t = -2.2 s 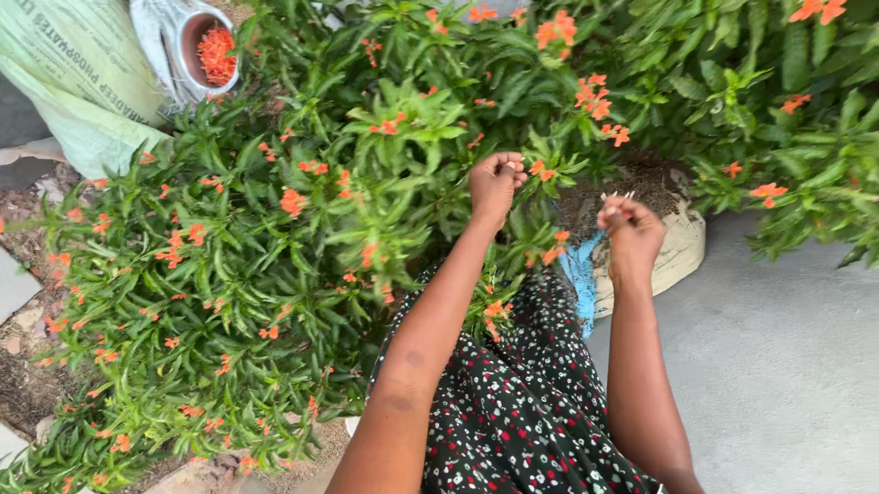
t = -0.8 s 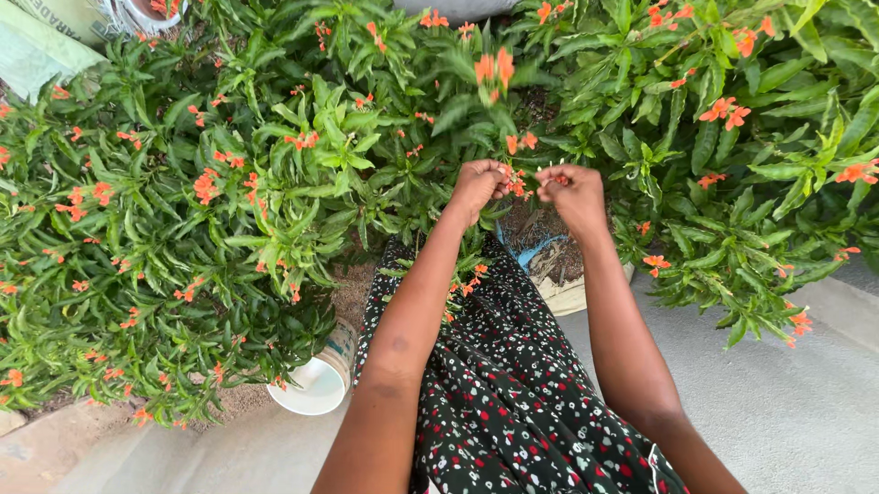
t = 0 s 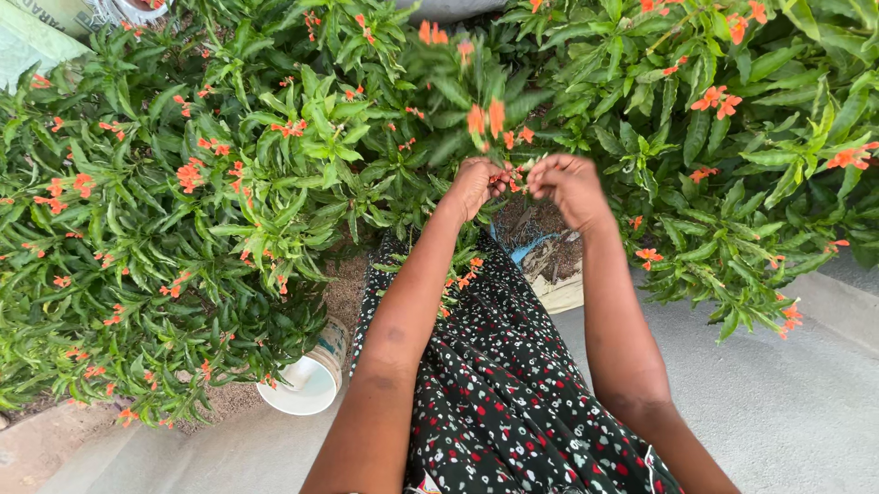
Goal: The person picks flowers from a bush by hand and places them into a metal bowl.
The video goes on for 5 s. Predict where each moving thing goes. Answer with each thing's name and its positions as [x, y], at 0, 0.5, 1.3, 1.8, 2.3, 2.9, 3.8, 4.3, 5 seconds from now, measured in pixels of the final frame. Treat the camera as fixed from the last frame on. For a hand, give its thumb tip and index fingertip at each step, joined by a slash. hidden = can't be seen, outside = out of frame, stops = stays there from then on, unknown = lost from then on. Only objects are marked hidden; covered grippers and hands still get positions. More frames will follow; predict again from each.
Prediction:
bunch of orange flowers: [528, 160] [525, 144] [526, 170] [519, 73] [474, 113] [512, 104] [514, 108] [518, 112] [433, 248]
small bunch of orange flowers: [497, 178] [504, 189] [503, 174] [502, 166] hidden hidden hidden hidden [393, 196]
left hand: [501, 170]/[509, 170] [511, 183]/[518, 185] [504, 164]/[505, 164] [502, 161]/[502, 164] [503, 162]/[501, 164] [465, 146]/[472, 142] [488, 105]/[498, 101] [478, 104]/[489, 103] [392, 187]/[401, 185]
right hand: [540, 171]/[537, 169] [524, 147]/[521, 144] [524, 160]/[519, 158] [517, 94]/[507, 68] [473, 127]/[461, 103] [496, 111]/[487, 107] [515, 112]/[511, 107] [500, 113]/[500, 106] [428, 269]/[426, 251]

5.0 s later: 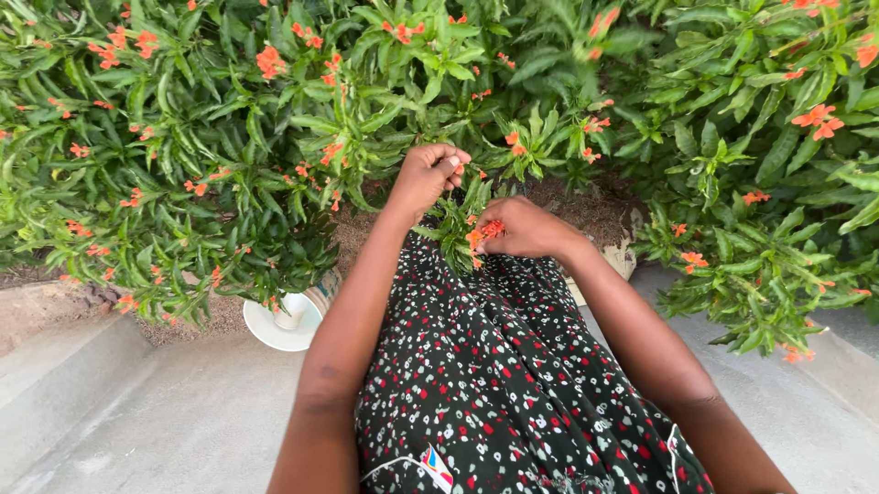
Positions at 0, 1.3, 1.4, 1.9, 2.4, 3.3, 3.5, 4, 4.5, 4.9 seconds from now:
bunch of orange flowers: [492, 229] [466, 241] [465, 242] [517, 249] [484, 236] [585, 252] [589, 252] [662, 260] [716, 301] [672, 315]
small bunch of orange flowers: [456, 167] [462, 183] [462, 182] [455, 179] [445, 178] [538, 181] [584, 192] [605, 213] [611, 222] [642, 342]
left hand: [457, 158]/[467, 158] [477, 190]/[481, 189] [474, 189]/[479, 188] [461, 184]/[467, 184] [453, 183]/[458, 183] [550, 195]/[547, 197] [600, 205]/[592, 203] [607, 217]/[604, 216] [617, 240]/[618, 242] [645, 354]/[650, 358]
right hand: [484, 250]/[482, 231] [453, 243]/[463, 230] [457, 240]/[460, 230] [504, 239]/[504, 236] [478, 239]/[478, 238] [576, 241]/[578, 237] [578, 241]/[579, 236] [649, 251]/[646, 243] [709, 289]/[712, 284] [689, 309]/[689, 305]

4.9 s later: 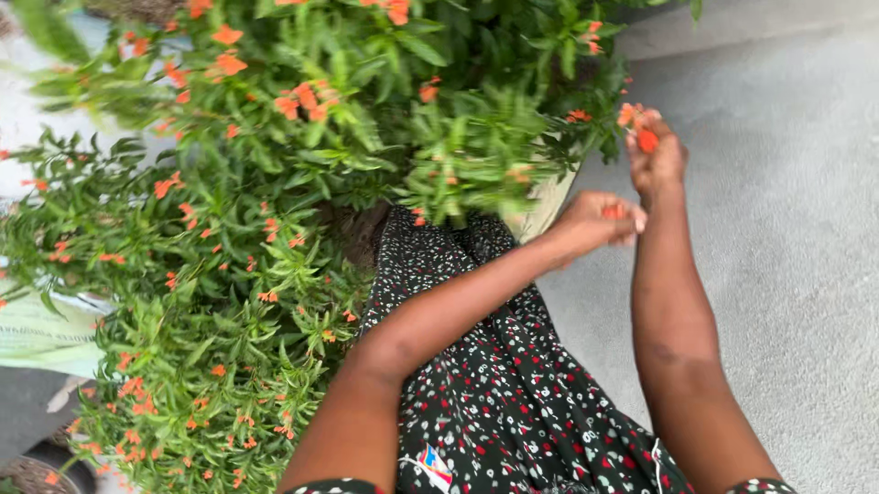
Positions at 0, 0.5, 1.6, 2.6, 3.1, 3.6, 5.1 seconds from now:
bunch of orange flowers: [646, 140] [604, 152] [670, 138] [629, 118] [674, 120] [577, 117] [594, 161]
small bunch of orange flowers: [613, 213] [576, 144] [578, 178] [542, 172] [537, 164] [542, 174] [549, 169]
left hand: [626, 220]/[636, 216] [590, 146]/[590, 148] [591, 183]/[596, 178] [558, 169]/[563, 165] [552, 163]/[557, 160] [556, 171]/[558, 164] [566, 170]/[564, 172]
right hand: [650, 120]/[649, 116] [609, 144]/[611, 138] [672, 131]/[676, 124] [614, 117]/[622, 106] [655, 111]/[662, 105] [575, 121]/[567, 115] [577, 166]/[575, 161]

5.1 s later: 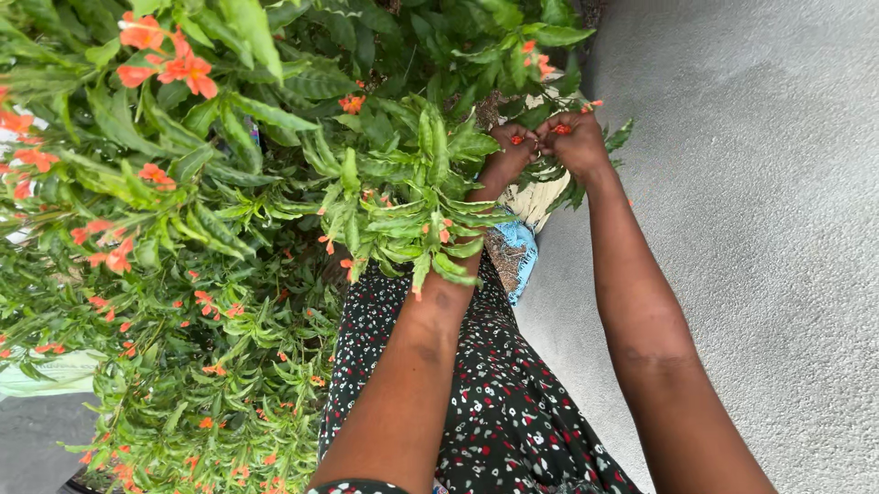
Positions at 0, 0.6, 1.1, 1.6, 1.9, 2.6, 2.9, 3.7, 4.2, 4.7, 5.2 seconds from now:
bunch of orange flowers: [560, 129] [566, 131] [593, 57] [421, 60] [505, 82] [492, 98] [494, 100] [457, 54] [472, 47] [543, 164] [492, 171]
small bunch of orange flowers: [516, 139] [528, 138] [451, 205] [368, 197] [396, 151] hidden hidden hidden [420, 144] [446, 109] hidden
left hand: [535, 138]/[533, 140] [548, 139]/[548, 137] [475, 209]/[466, 199] [383, 191]/[389, 187] [409, 147]/[412, 146] [443, 167]/[441, 153] [455, 171]/[445, 155] [440, 165]/[445, 163] [424, 148]/[429, 145] [459, 111]/[464, 106] [457, 175]/[447, 165]
right hand: [542, 138]/[539, 132] [562, 121]/[559, 114] [550, 40]/[552, 47] [425, 64]/[416, 64] [503, 69]/[497, 65] [492, 86]/[488, 79] [491, 91]/[486, 85] [429, 54]/[431, 43] [449, 43]/[447, 40] [547, 141]/[546, 145] [441, 242]/[436, 240]

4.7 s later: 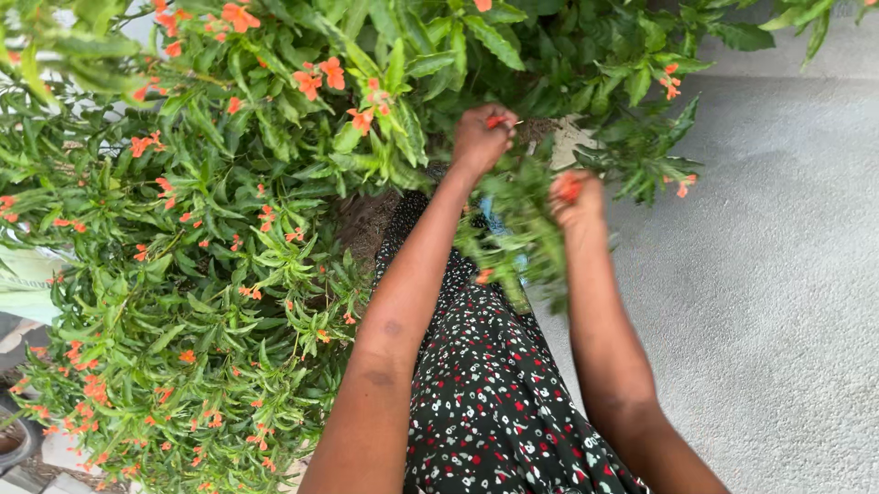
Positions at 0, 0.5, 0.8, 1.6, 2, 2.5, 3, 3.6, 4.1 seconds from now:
bunch of orange flowers: [567, 189] [527, 185] [497, 183] [468, 185] [457, 186] hidden hidden [474, 165] hidden
left hand: [508, 125]/[514, 121] [484, 187]/[475, 176] [453, 207]/[442, 205] [432, 189]/[431, 178] [433, 205]/[431, 196] [430, 178]/[427, 169] [433, 168]/[432, 160] [452, 175]/[455, 169] [466, 163]/[470, 158]
right hand: [575, 169]/[574, 173] [469, 243]/[465, 240] [484, 193]/[477, 194] [454, 216]/[449, 211] [456, 198]/[450, 185] [442, 185]/[441, 185] [448, 187]/[448, 182] [461, 168]/[457, 163] [480, 146]/[480, 139]

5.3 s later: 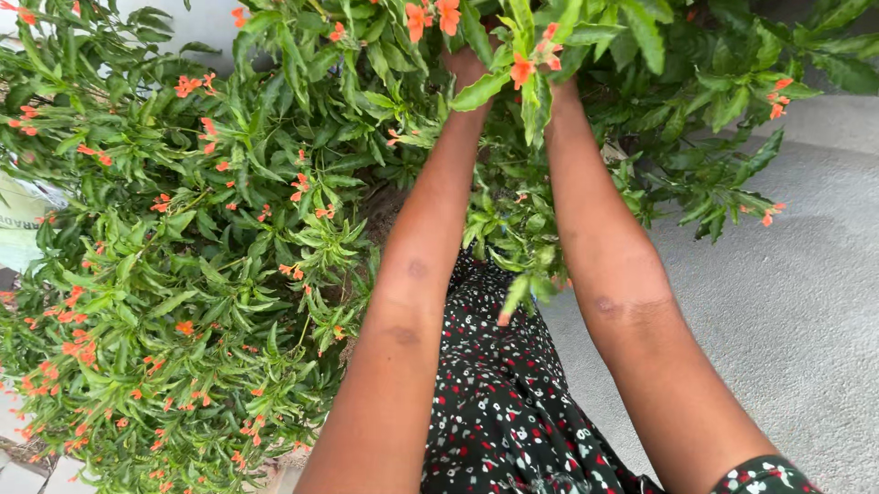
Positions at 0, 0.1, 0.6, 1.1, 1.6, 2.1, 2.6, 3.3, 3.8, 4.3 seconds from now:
bunch of orange flowers: hidden hidden hidden [536, 71] [504, 79] [495, 91] [300, 116] [73, 142] [13, 72] [13, 96]
small bunch of orange flowers: hidden hidden hidden [484, 85] [461, 89] [368, 150] [137, 245] [48, 252] [23, 209] hidden
left hand: [485, 31]/[469, 18] [494, 36]/[478, 21] [493, 66]/[491, 64] [502, 84]/[504, 76] [477, 87]/[479, 81] [377, 141]/[379, 134] [133, 234]/[134, 223] [44, 241]/[44, 235] [18, 196]/[19, 190] outside
right hand: [542, 31]/[530, 29] [536, 38]/[528, 35] [519, 78]/[522, 67] [514, 81]/[513, 71] [507, 76]/[505, 70] [488, 83]/[486, 77] [278, 127]/[274, 120] [35, 138]/[42, 143] outside [88, 129]/[109, 140]

